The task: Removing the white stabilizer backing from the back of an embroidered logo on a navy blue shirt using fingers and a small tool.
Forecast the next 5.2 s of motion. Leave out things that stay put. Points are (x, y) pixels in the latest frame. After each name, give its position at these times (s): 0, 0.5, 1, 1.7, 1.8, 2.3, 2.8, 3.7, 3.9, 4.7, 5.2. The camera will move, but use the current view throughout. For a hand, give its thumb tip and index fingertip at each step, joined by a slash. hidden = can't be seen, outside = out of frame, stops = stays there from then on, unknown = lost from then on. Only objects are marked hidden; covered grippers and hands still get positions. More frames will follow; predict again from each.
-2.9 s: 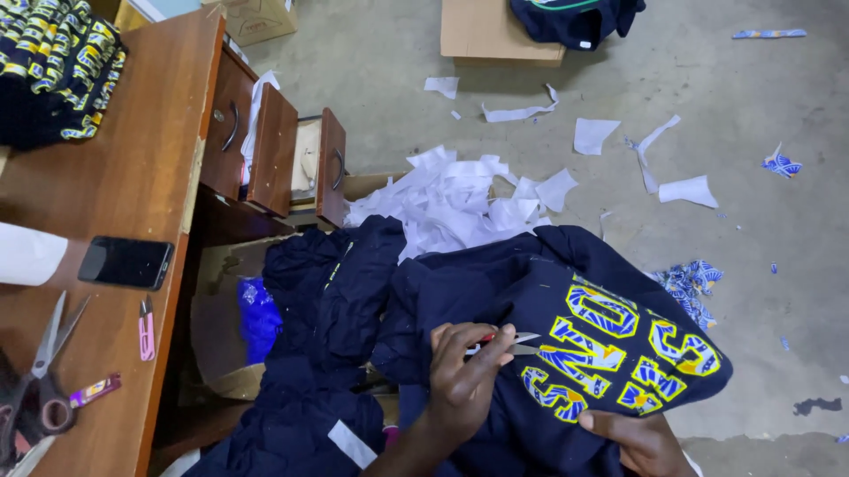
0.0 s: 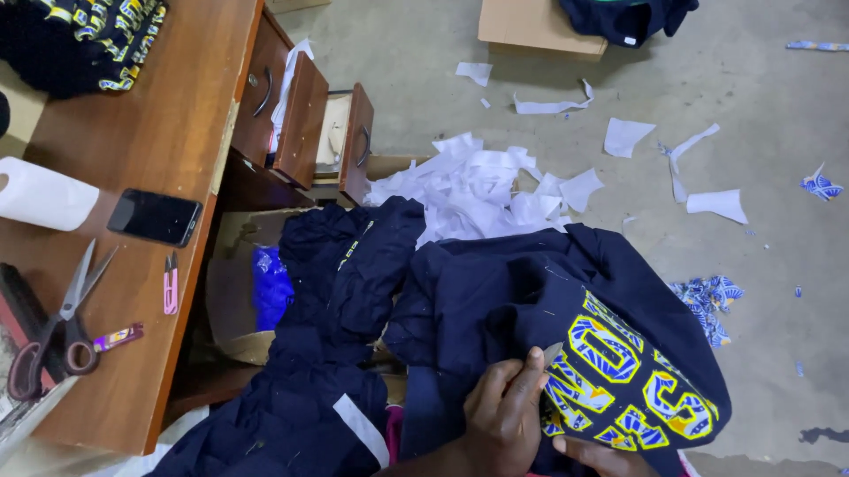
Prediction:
small red-handled thread snips: (541, 363) (519, 374) (545, 355) (531, 357) (532, 362) (536, 361) (557, 373) (539, 365) (550, 365) (537, 365) (562, 363)
left hand: (538, 370)/(538, 354) (539, 393)/(525, 352) (541, 350)/(553, 348) (534, 368)/(542, 340) (530, 367)/(539, 347) (535, 370)/(543, 345) (550, 376)/(562, 355) (540, 374)/(544, 346) (544, 373)/(548, 348) (530, 364)/(542, 346) (555, 368)/(568, 350)

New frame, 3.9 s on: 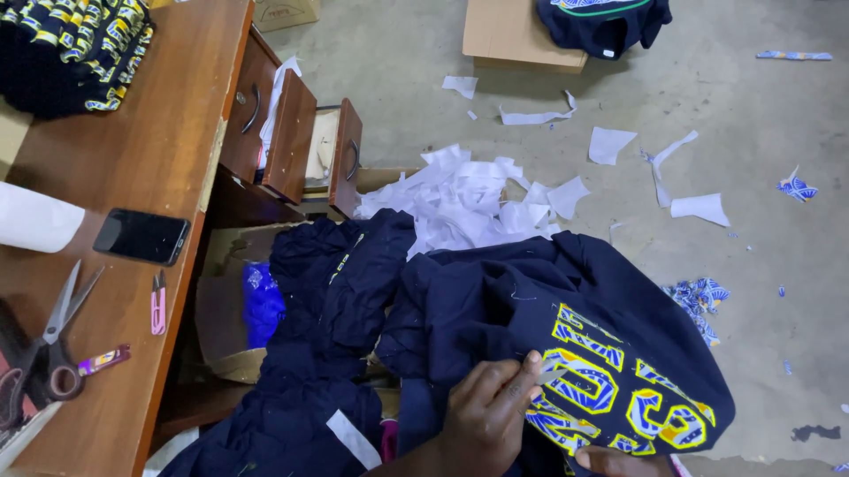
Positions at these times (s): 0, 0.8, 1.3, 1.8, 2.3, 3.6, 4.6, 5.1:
small red-handled thread snips: (536, 374) (523, 374) (548, 371) (553, 385) (547, 376) stops
left hand: (531, 382)/(534, 356) (518, 373)/(528, 355) (542, 376)/(553, 358) (531, 384)/(559, 371) (533, 381)/(553, 362) (520, 383)/(553, 365) (525, 386)/(558, 372) (521, 385)/(558, 371)

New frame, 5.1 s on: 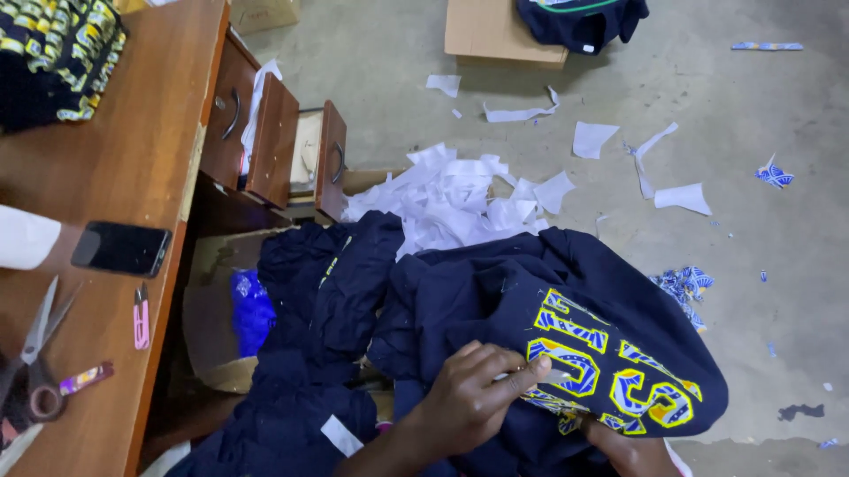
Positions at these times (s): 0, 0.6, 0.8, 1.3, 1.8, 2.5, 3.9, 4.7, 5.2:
small red-handled thread snips: (536, 376) (545, 379) (544, 377) (544, 377) (544, 376) (550, 376) (553, 380) (550, 373) (568, 382)
left hand: (512, 381)/(548, 365) (538, 384)/(551, 358) (537, 381)/(548, 358) (532, 384)/(555, 365) (526, 382)/(559, 367) (536, 380)/(563, 365) (557, 384)/(568, 360) (548, 379)/(568, 355) (561, 389)/(570, 362)
right hand: (582, 423)/(584, 372) (590, 393)/(599, 347) (589, 396)/(606, 345) (579, 403)/(601, 355) (585, 432)/(585, 394) (583, 406)/(600, 351) (588, 404)/(611, 356) (697, 392)/(629, 349) (609, 389)/(638, 337)

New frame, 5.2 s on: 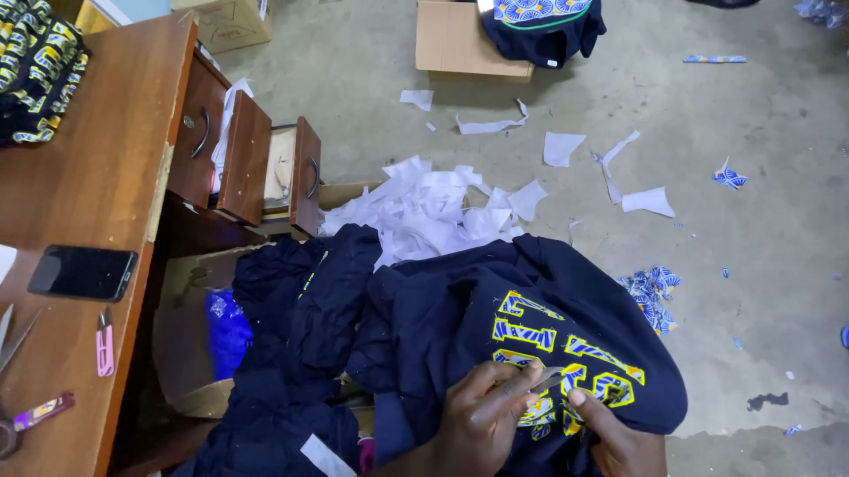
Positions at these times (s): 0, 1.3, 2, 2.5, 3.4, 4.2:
small red-handled thread snips: (536, 382) (515, 369) (507, 375) (516, 370) (491, 367) (499, 369)
left hand: (530, 389)/(535, 362) (508, 379)/(515, 352) (501, 376)/(519, 358) (505, 372)/(519, 353) (494, 374)/(493, 350) (499, 378)/(499, 348)
right hand: (574, 386)/(600, 335) (574, 421)/(580, 382) (583, 433)/(590, 390) (588, 423)/(589, 379) (552, 414)/(546, 361) (561, 438)/(561, 393)

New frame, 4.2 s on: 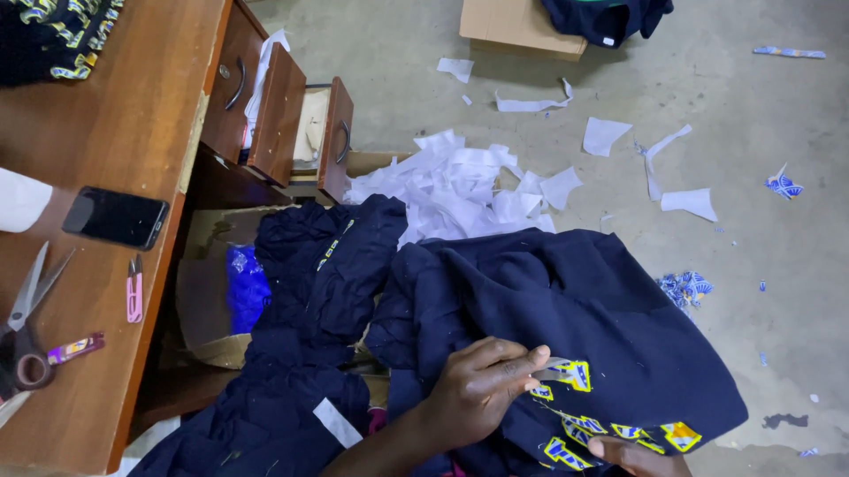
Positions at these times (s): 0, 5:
small red-handled thread snips: (540, 370) (524, 400)
left hand: (536, 378)/(544, 349) (518, 407)/(519, 380)
right hand: (588, 443)/(589, 396) (635, 397)/(627, 354)

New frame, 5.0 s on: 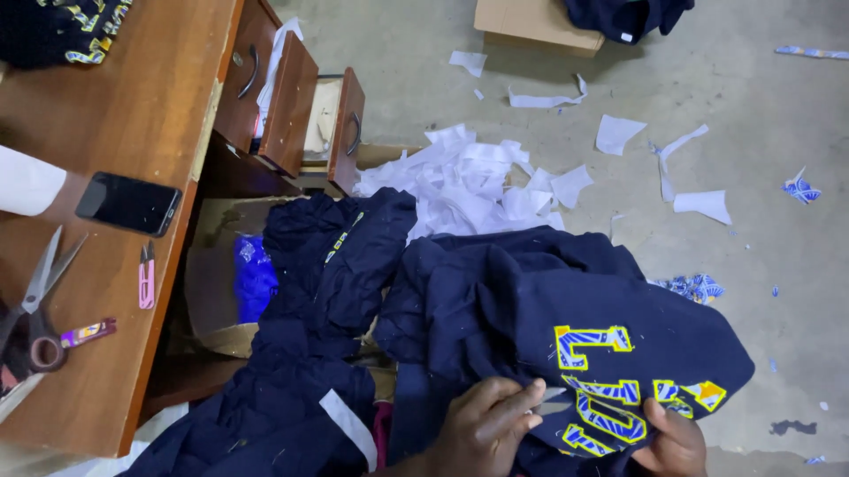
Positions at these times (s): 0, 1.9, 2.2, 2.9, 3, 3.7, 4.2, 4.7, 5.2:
small red-handled thread snips: (540, 401) (536, 384) (538, 381) (554, 383) (557, 388) (550, 385) (425, 244) (526, 361) (534, 363)
left hand: (533, 408)/(536, 381) (534, 398)/(535, 367) (529, 382)/(540, 368) (547, 392)/(559, 370) (539, 396)/(562, 377) (547, 396)/(558, 367) (468, 275)/(467, 251) (524, 378)/(520, 334) (537, 372)/(540, 343)

